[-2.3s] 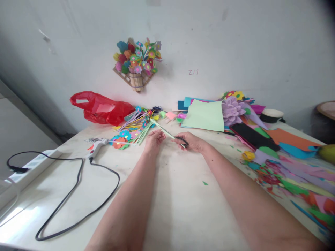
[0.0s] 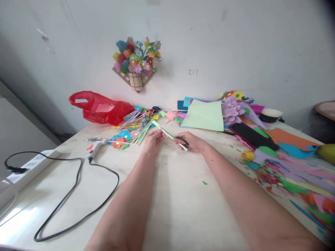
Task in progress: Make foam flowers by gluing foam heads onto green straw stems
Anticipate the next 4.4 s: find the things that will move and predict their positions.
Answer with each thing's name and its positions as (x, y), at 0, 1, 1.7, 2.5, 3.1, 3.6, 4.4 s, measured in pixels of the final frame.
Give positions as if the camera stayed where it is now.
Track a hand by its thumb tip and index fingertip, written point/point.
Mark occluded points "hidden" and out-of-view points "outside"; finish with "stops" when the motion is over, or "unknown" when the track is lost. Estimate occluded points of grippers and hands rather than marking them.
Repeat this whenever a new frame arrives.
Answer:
light green strip: (169, 135) (171, 136) (172, 137) (174, 139) (175, 139) (176, 141) (178, 142)

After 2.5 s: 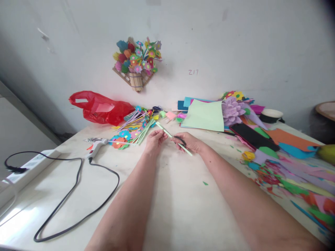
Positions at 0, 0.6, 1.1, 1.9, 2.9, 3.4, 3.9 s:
black-handled scissors: (177, 139) (178, 140) (178, 140) (178, 140) (177, 140) (180, 135) (184, 134)
light green strip: (174, 139) (175, 139) (176, 141) (178, 143) (178, 144) (165, 148) (163, 148)
right hand: (172, 141)/(174, 142) (172, 142)/(174, 143) (171, 140)/(174, 143) (172, 142)/(174, 142) (171, 141)/(173, 141) (173, 134)/(176, 138) (183, 137)/(187, 137)

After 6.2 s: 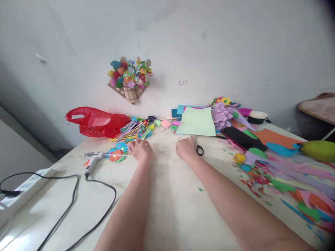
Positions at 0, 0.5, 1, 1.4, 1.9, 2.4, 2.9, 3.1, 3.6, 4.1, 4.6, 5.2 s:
bunch of light green strips: (146, 135) (148, 136) (149, 135) (149, 135) (152, 134) (153, 137) (165, 136) (166, 134) (160, 135) (169, 138) (175, 137) (164, 137)
left hand: (147, 144)/(148, 144) (150, 143)/(141, 139) unknown
right hand: (178, 146)/(180, 146) (175, 146)/(177, 146) (175, 145)/(177, 145) (175, 145)/(177, 146) (175, 145)/(177, 145) (176, 145)/(177, 145) (179, 131)/(173, 135) (178, 129)/(171, 129) (169, 132)/(166, 125) (168, 135)/(166, 138) (176, 131)/(174, 136) (173, 146)/(176, 140)

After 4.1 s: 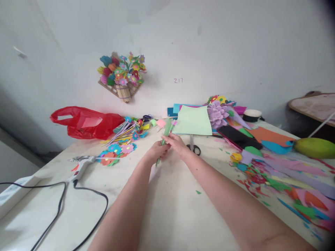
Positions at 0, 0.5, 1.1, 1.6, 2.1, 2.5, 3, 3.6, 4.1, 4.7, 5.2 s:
black-handled scissors: (193, 146) (193, 146) (193, 146) (193, 146) (205, 157) (214, 164) (225, 157) stops
bunch of light green strips: (164, 139) (170, 138) (160, 138) (158, 135) (160, 136) (161, 136) (160, 138) (160, 141) (156, 147) (152, 146) (152, 146)
left hand: (172, 146)/(166, 148) (169, 140)/(167, 143) (157, 145)/(156, 145) (157, 143)/(156, 143) (158, 144)/(157, 145) (158, 145)/(156, 145) (158, 147)/(155, 147) (158, 150)/(155, 149) (153, 148)/(149, 146) (125, 157)/(128, 152) (118, 152)/(112, 149)
right hand: (163, 136)/(162, 139) (172, 132)/(170, 137) (169, 147)/(172, 140) (185, 146)/(185, 143) (202, 149)/(202, 145) (215, 145)/(216, 131) (188, 149)/(189, 141) (194, 144)/(198, 138) (166, 161)/(167, 151) (169, 157)/(169, 150) (139, 154)/(140, 149)

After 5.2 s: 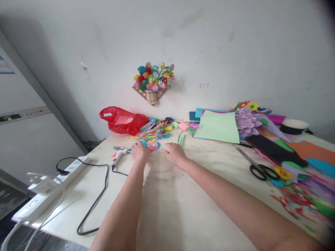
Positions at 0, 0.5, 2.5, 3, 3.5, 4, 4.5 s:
pile of colorful foam flower heads: (147, 146) (145, 145) (157, 147) (153, 149) (154, 151) (153, 149) (152, 146)
right hand: (165, 151)/(165, 146) (150, 146)/(153, 141) (158, 138)/(159, 139) (156, 153)/(148, 147) (157, 147)/(153, 146) (156, 145)/(153, 141) (151, 150)/(151, 149)

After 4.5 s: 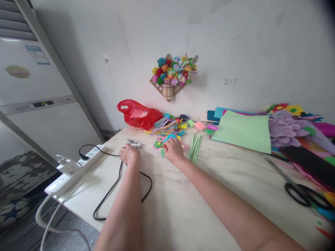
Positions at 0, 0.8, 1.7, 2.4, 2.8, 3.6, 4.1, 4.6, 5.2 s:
pile of colorful foam flower heads: (167, 144) (175, 144) stops
white hot glue gun: (131, 148) (143, 145) (179, 131) (208, 137) (208, 137) (207, 136) (203, 136) stops
light green strip: hidden hidden hidden hidden hidden (191, 159) (183, 171) (180, 176) (173, 171)
left hand: (134, 150)/(130, 146) (143, 147)/(138, 145) (179, 140)/(178, 138) (194, 151)/(189, 151) (190, 151)/(187, 153) (199, 151)/(193, 155) (194, 153)/(191, 156) (192, 151)/(192, 153) (186, 147)/(188, 149)
right hand: (165, 147)/(164, 146) (168, 143)/(165, 144) (175, 135)/(173, 137) (202, 140)/(202, 139) (200, 140)/(201, 140) (196, 140)/(198, 136) (193, 142)/(194, 138) (192, 143)/(192, 138) (192, 143)/(191, 138)

